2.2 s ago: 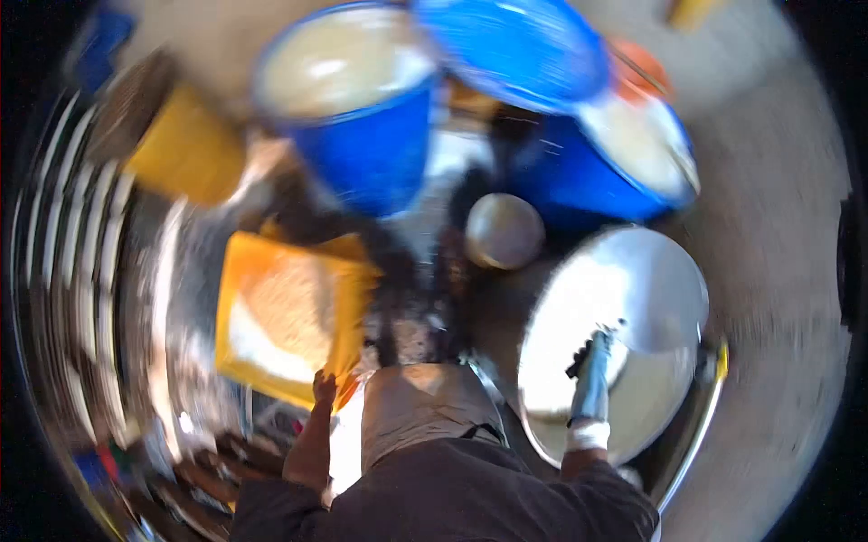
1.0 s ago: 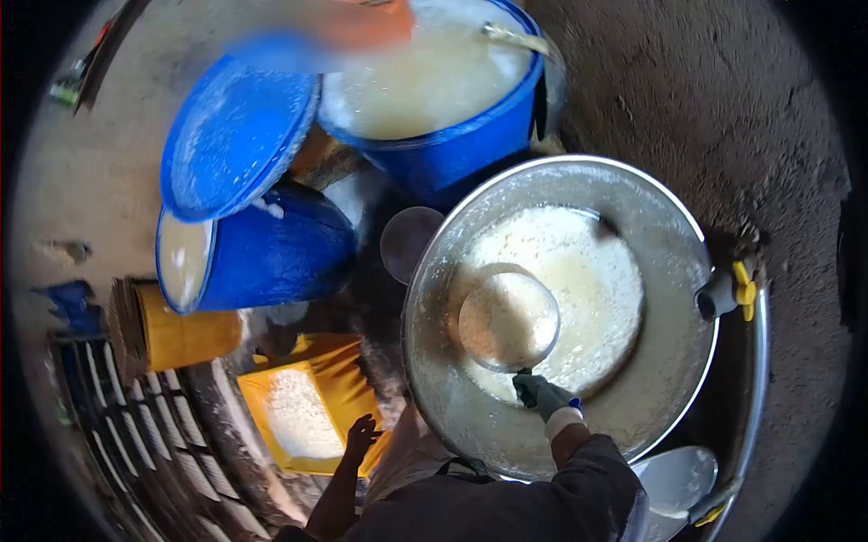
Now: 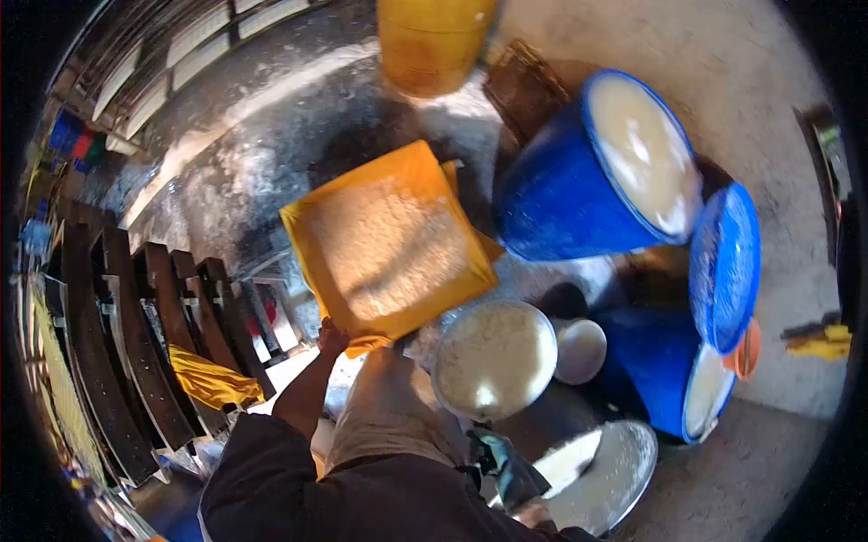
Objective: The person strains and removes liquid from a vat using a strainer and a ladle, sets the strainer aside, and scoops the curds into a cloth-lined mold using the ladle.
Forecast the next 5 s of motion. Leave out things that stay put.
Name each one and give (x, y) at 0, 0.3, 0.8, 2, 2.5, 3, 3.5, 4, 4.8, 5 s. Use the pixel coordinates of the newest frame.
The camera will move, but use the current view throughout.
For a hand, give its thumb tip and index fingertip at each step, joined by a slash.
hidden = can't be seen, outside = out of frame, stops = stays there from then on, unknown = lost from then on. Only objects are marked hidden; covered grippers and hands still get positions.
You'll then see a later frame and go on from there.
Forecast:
round metal ladle with a black handle: (495, 360) (404, 271) (424, 239) (573, 488) (584, 449) (600, 474) (527, 390) (386, 252) (651, 395) (610, 486)
left hand: (346, 332)/(334, 317) (342, 334)/(324, 311) (340, 333)/(325, 311) (515, 421)/(512, 408) (531, 427)/(527, 415) (479, 396)/(478, 388) (364, 340)/(365, 332) (339, 332)/(324, 310) (379, 322)/(374, 324) (437, 360)/(436, 352)
right hand: (479, 431)/(477, 437) (405, 339)/(402, 344) (423, 291)/(422, 297) (556, 481)/(553, 478) (558, 457)/(555, 463) (563, 503)/(561, 506) (505, 458)/(501, 464) (404, 309)/(407, 319) (600, 422)/(604, 417) (568, 485)/(565, 487)

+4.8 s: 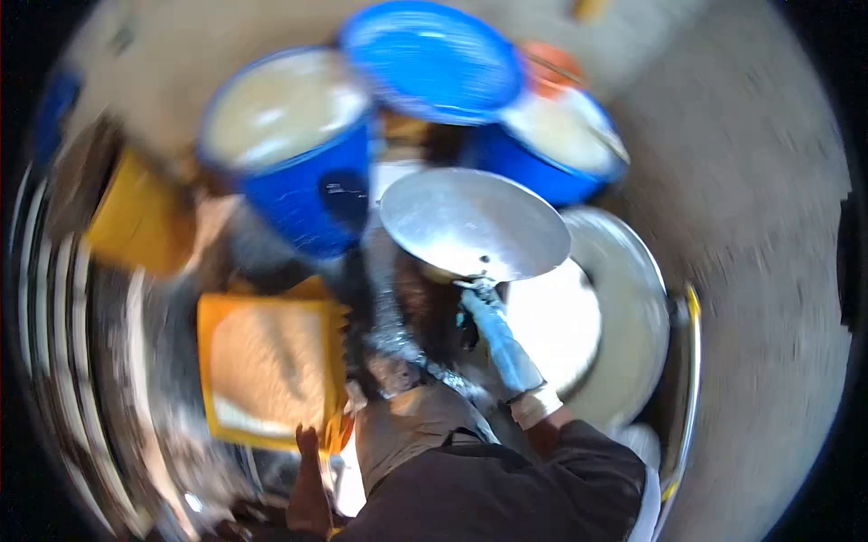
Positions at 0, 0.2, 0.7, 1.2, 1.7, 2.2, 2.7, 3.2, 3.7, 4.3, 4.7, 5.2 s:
round metal ladle with a black handle: (475, 226) (593, 288) (607, 344) (576, 302) (580, 300) (393, 352) (257, 384) (264, 303) (591, 286) (590, 370) (583, 331) (577, 309)
left hand: (301, 422)/(301, 427) (354, 396)/(350, 391) (433, 361)/(429, 362) (439, 350)/(431, 351) (405, 382)/(404, 379) (328, 423)/(325, 422) (302, 441)/(284, 449) (300, 438)/(281, 440) (358, 387)/(348, 378) (461, 341)/(450, 334) (470, 329)/(457, 322) (433, 355)/(429, 345)
right hand: (465, 299)/(466, 291) (557, 335)/(558, 340) (583, 341)/(578, 340) (558, 326)/(557, 326) (581, 353)/(583, 357) (455, 406)/(456, 412) (299, 402)/(305, 406) (315, 313)/(311, 316) (557, 330)/(557, 333) (562, 351)/(562, 350) (560, 346)/(560, 349) (570, 362)/(573, 366)

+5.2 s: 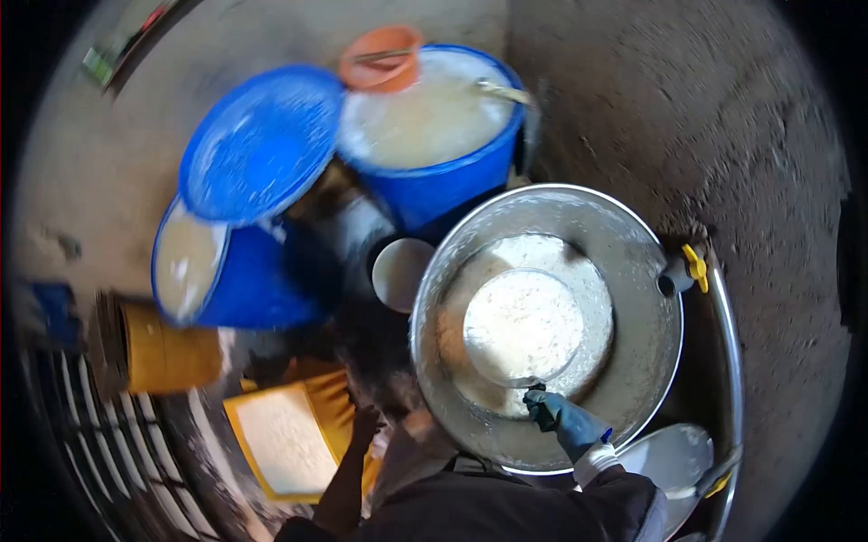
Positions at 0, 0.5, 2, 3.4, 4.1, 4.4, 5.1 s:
round metal ladle with a black handle: (523, 328) (311, 433) (415, 323) (526, 374) (426, 400) (331, 434) (259, 464)
left hand: (377, 417)/(374, 407) (336, 475)/(332, 473) (321, 452)/(320, 447) (388, 413)/(384, 406) (356, 480)/(358, 476) (346, 500)/(345, 498) (334, 502)/(324, 501)
right hand: (527, 395)/(530, 399) (357, 477)/(365, 484) (418, 386)/(427, 377) (572, 407)/(576, 413) (484, 457)/(491, 459) (378, 471)/(382, 476) (283, 472)/(288, 475)

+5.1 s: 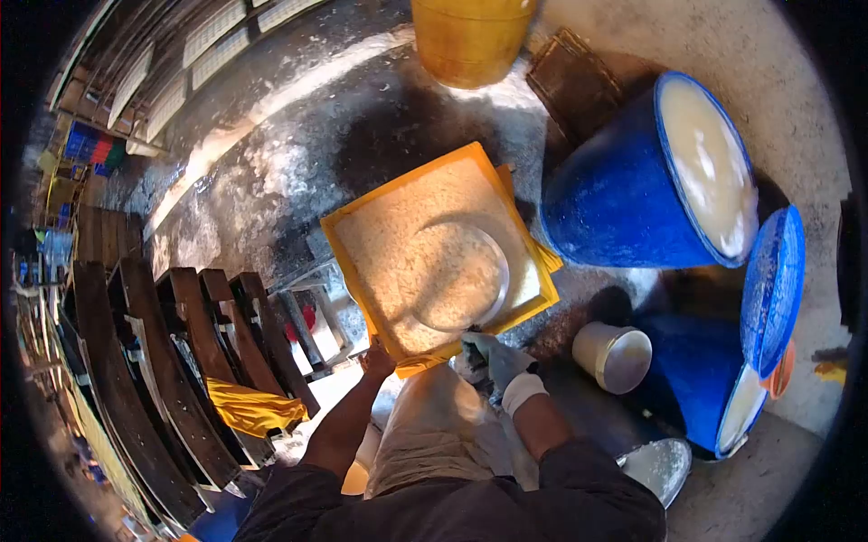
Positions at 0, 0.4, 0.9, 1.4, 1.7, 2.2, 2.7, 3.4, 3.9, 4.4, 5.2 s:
round metal ladle with a black handle: (456, 276) (559, 258) (637, 500) (570, 494) (548, 473) (583, 491) (623, 489) (462, 303) (579, 267) (631, 510) (578, 460)
left hand: (392, 360)/(377, 334) (399, 347)/(389, 338) (522, 397)/(521, 387) (570, 447)/(567, 434) (577, 448)/(574, 434) (563, 440)/(561, 427) (475, 394)/(475, 384) (402, 359)/(376, 336) (405, 353)/(393, 337) (522, 398)/(520, 394) (556, 450)/(550, 439)
right hand: (474, 339)/(476, 353) (562, 318)/(561, 323) (605, 509)/(603, 506) (550, 516)/(542, 519) (529, 505)/(523, 506) (552, 525)/(549, 529) (581, 537)/outside (478, 377)/(479, 384) (580, 333)/(584, 333) (601, 512)/(601, 512) (551, 485)/(549, 487)

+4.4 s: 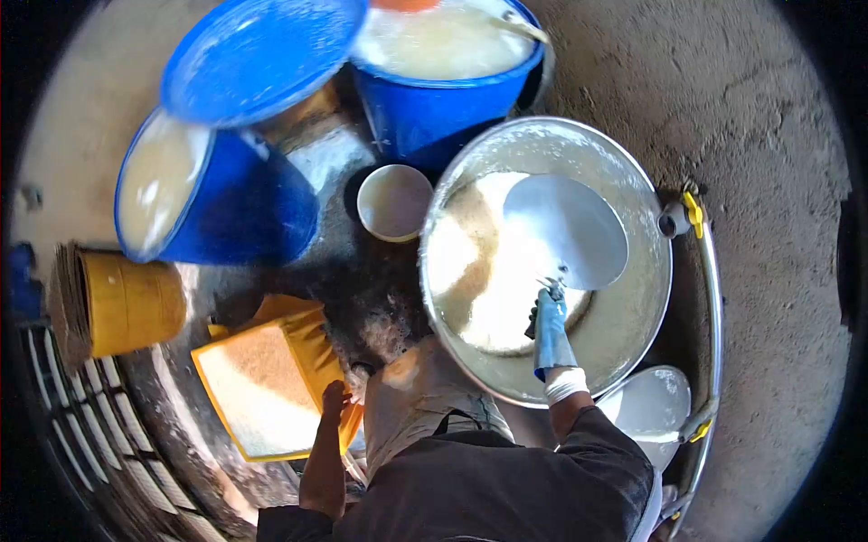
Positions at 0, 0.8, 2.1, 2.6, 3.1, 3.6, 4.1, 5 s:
round metal ladle with a black handle: (566, 233) (495, 278) (311, 381) (246, 423) (212, 359) (565, 222) (522, 246) (505, 271)
left hand: (339, 384)/(341, 380) (385, 373)/(379, 371) (323, 453)/(310, 457) (316, 455)/(302, 456) (302, 446)/(296, 446) (342, 370)/(341, 364) (394, 343)/(386, 339) (372, 355)/(371, 350)
right hand: (542, 291)/(545, 287) (514, 320)/(517, 323) (367, 419)/(373, 421) (276, 430)/(281, 432) (245, 368)/(246, 364) (539, 284)/(542, 287) (521, 289)/(520, 291) (534, 335)/(540, 339)

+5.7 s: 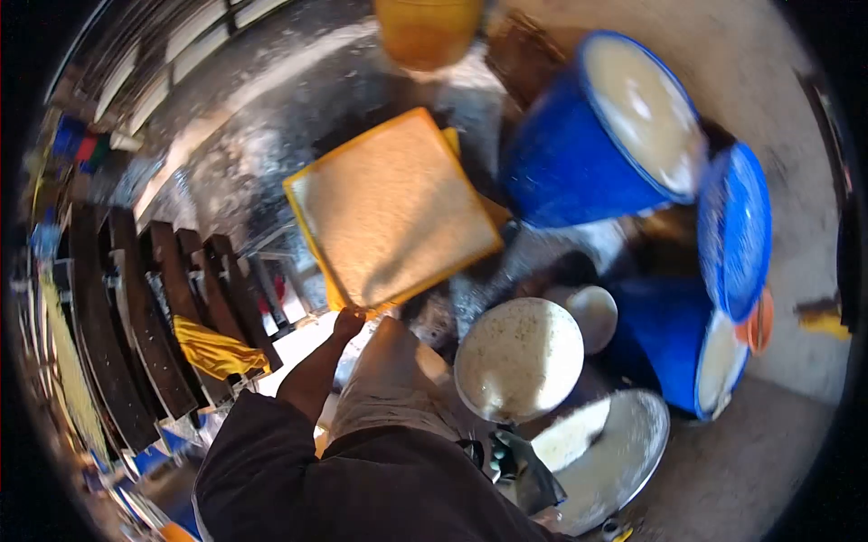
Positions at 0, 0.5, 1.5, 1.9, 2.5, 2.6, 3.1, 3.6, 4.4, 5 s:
round metal ladle with a black handle: (518, 360) (390, 225) (648, 430) (599, 475) (583, 405) (583, 404) (588, 438) (576, 428) (376, 211) (492, 192)
left hand: (363, 317)/(359, 312) (349, 304)/(330, 281) (406, 299)/(399, 291) (501, 367)/(497, 353) (514, 381)/(507, 367) (514, 382)/(506, 367) (486, 363)/(485, 350) (417, 330)/(414, 320) (345, 306)/(331, 285) (352, 301)/(337, 280)
right hand: (500, 435)/(495, 441) (405, 291)/(401, 297) (600, 431)/(597, 429) (574, 472)/(570, 471) (558, 414)/(555, 422) (555, 416)/(552, 424) (554, 469)/(550, 472) (541, 487)/(534, 490) (395, 272)/(395, 279) (501, 260)/(499, 260)

